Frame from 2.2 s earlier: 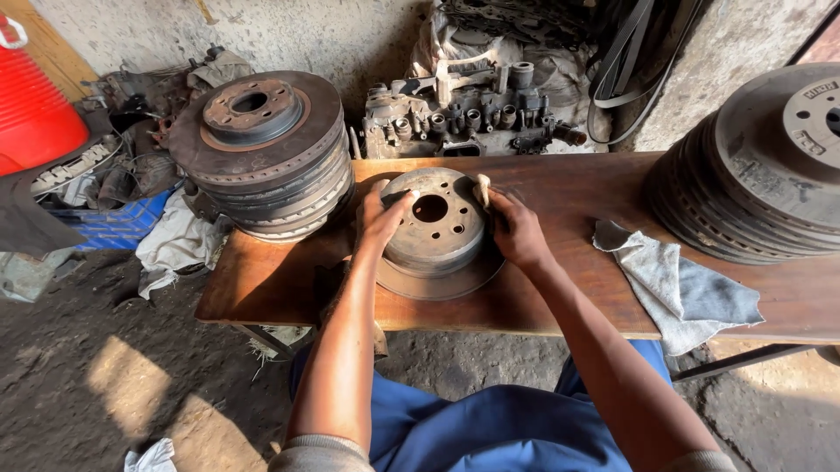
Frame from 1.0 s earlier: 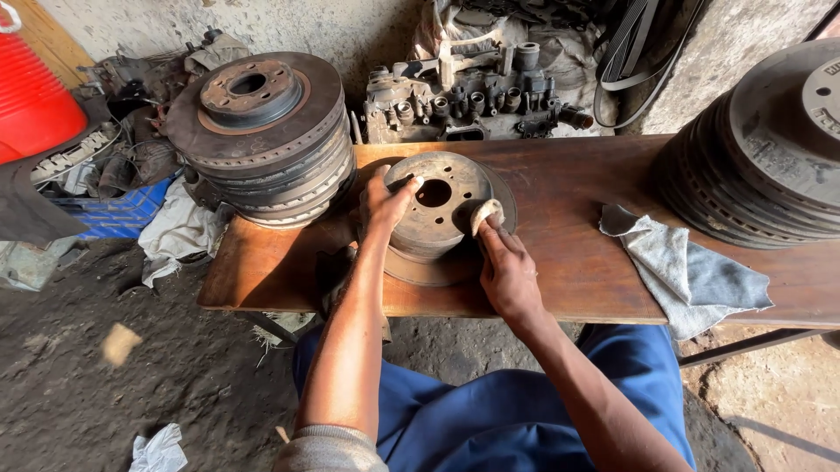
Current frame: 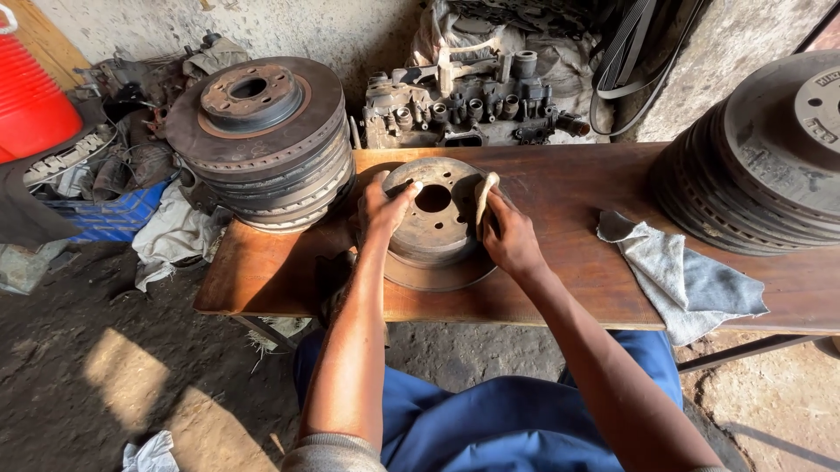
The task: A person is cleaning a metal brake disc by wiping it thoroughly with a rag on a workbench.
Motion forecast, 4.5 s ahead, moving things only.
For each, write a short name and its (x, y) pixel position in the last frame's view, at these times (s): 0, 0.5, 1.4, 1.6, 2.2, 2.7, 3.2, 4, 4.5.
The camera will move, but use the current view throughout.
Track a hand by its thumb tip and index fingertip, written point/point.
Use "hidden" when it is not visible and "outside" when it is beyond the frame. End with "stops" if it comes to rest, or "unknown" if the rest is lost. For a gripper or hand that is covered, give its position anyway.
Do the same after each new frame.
dirty cream rag: (486, 195) (470, 171) (480, 189) (481, 201) (476, 220) (477, 185) (475, 177) (473, 238) (469, 229)
right hand: (483, 218)/(480, 190) (473, 194)/(461, 169) (482, 209)/(479, 185) (479, 223)/(480, 197) (471, 237)/(469, 212) (479, 201)/(471, 183) (470, 191)/(464, 170) (467, 263)/(473, 221) (472, 241)/(470, 218)

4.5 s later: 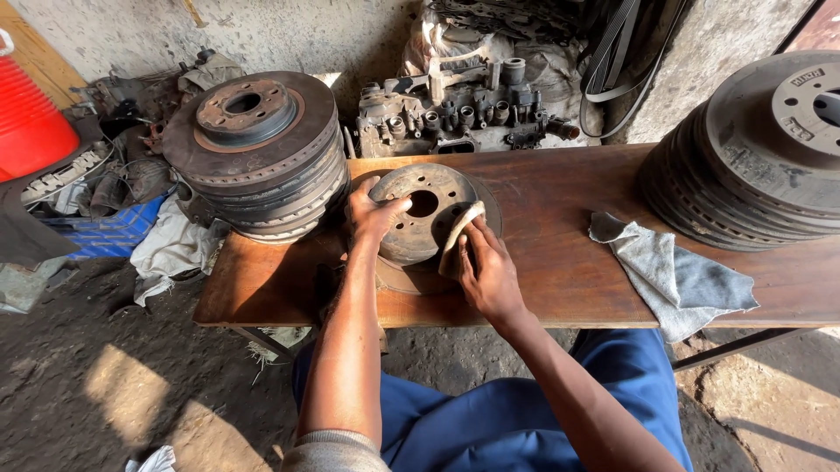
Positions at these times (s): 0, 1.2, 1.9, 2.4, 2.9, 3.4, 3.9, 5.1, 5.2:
dirty cream rag: (461, 233) (462, 182) (471, 204) (466, 229) (463, 218) (458, 189) (456, 184) (461, 213) (456, 220)
right hand: (463, 244)/(461, 222) (462, 188)/(453, 177) (470, 208)/(482, 191) (463, 245)/(464, 215) (464, 228)/(462, 210) (457, 193)/(456, 186) (455, 197)/(454, 180) (445, 248)/(445, 220) (442, 259)/(440, 231)

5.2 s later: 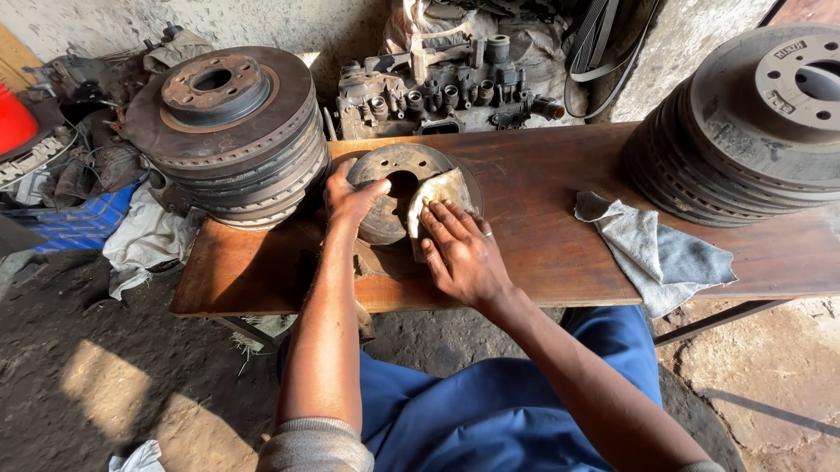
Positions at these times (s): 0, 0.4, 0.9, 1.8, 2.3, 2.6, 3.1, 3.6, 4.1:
dirty cream rag: (438, 201) (447, 215) (450, 199) (441, 187) (437, 183) (438, 181) (444, 199) (443, 201) (446, 185)
right hand: (425, 241)/(422, 212) (468, 239)/(464, 207) (447, 222)/(451, 199) (431, 201)/(427, 177) (420, 193)/(417, 169) (422, 195)/(418, 170) (438, 235)/(430, 205) (419, 231)/(418, 204) (402, 201)/(409, 173)

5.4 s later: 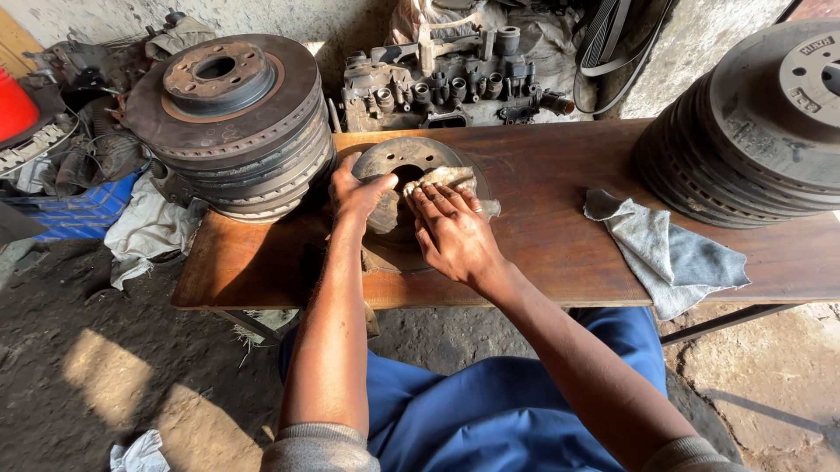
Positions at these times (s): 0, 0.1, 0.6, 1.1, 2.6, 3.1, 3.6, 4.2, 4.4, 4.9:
dirty cream rag: (448, 189) (448, 194) (446, 219) (453, 197) (456, 171) (460, 203) (459, 180) (448, 161) (449, 162) (452, 168)
left hand: (396, 177)/(364, 155) (393, 180)/(358, 156) (396, 181)/(359, 157) (398, 181)/(360, 158) (402, 173)/(360, 158) (400, 174)/(360, 160) (399, 173)/(354, 159) (400, 173)/(352, 171) stops
right hand: (416, 225)/(416, 192) (418, 232)/(415, 199) (440, 253)/(435, 242) (455, 239)/(448, 215) (428, 200)/(422, 171) (431, 236)/(422, 208) (424, 203)/(418, 179) (427, 175)/(417, 152) (425, 168)/(417, 142) (433, 195)/(422, 174)

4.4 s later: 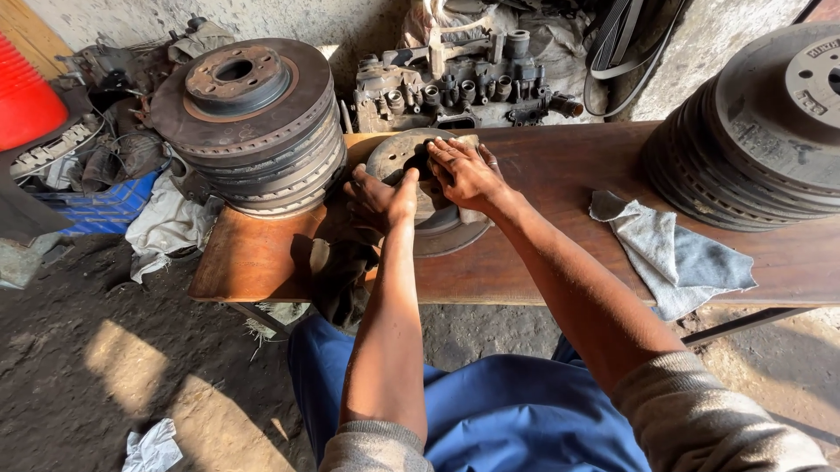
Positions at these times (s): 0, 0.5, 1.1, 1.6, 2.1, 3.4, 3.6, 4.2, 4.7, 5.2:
dirty cream rag: (459, 164) (461, 169) (480, 202) (474, 189) (462, 165) (474, 213) (474, 216) (469, 211) (469, 205) (443, 197)
left hand: (415, 177)/(361, 171) (414, 178)/(363, 172) (414, 174)/(376, 155) (408, 173)/(365, 163) (404, 173)/(356, 166) (409, 172)/(359, 163) (412, 174)/(371, 152) stops
right hand: (436, 169)/(428, 144) (443, 195)/(432, 175) (450, 224)/(442, 203) (442, 211)/(440, 186) (436, 182)/(434, 158) (444, 235)/(426, 209) (453, 236)/(433, 211) (420, 233)/(428, 222) (440, 221)/(441, 208) (407, 238)/(419, 201)

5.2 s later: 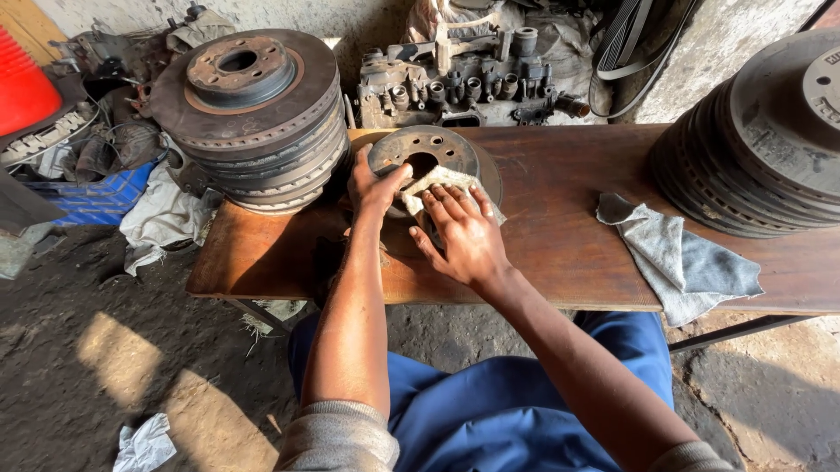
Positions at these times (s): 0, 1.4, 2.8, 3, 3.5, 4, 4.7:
left hand: (409, 163)/(374, 144) (407, 168)/(357, 161) (406, 171)/(365, 164) stops
right hand: (412, 232)/(425, 195) (432, 226)/(420, 176) (412, 247)/(423, 177) (408, 240)/(420, 168) (406, 238)/(419, 167) (416, 258)/(424, 189) (422, 234)/(438, 182)

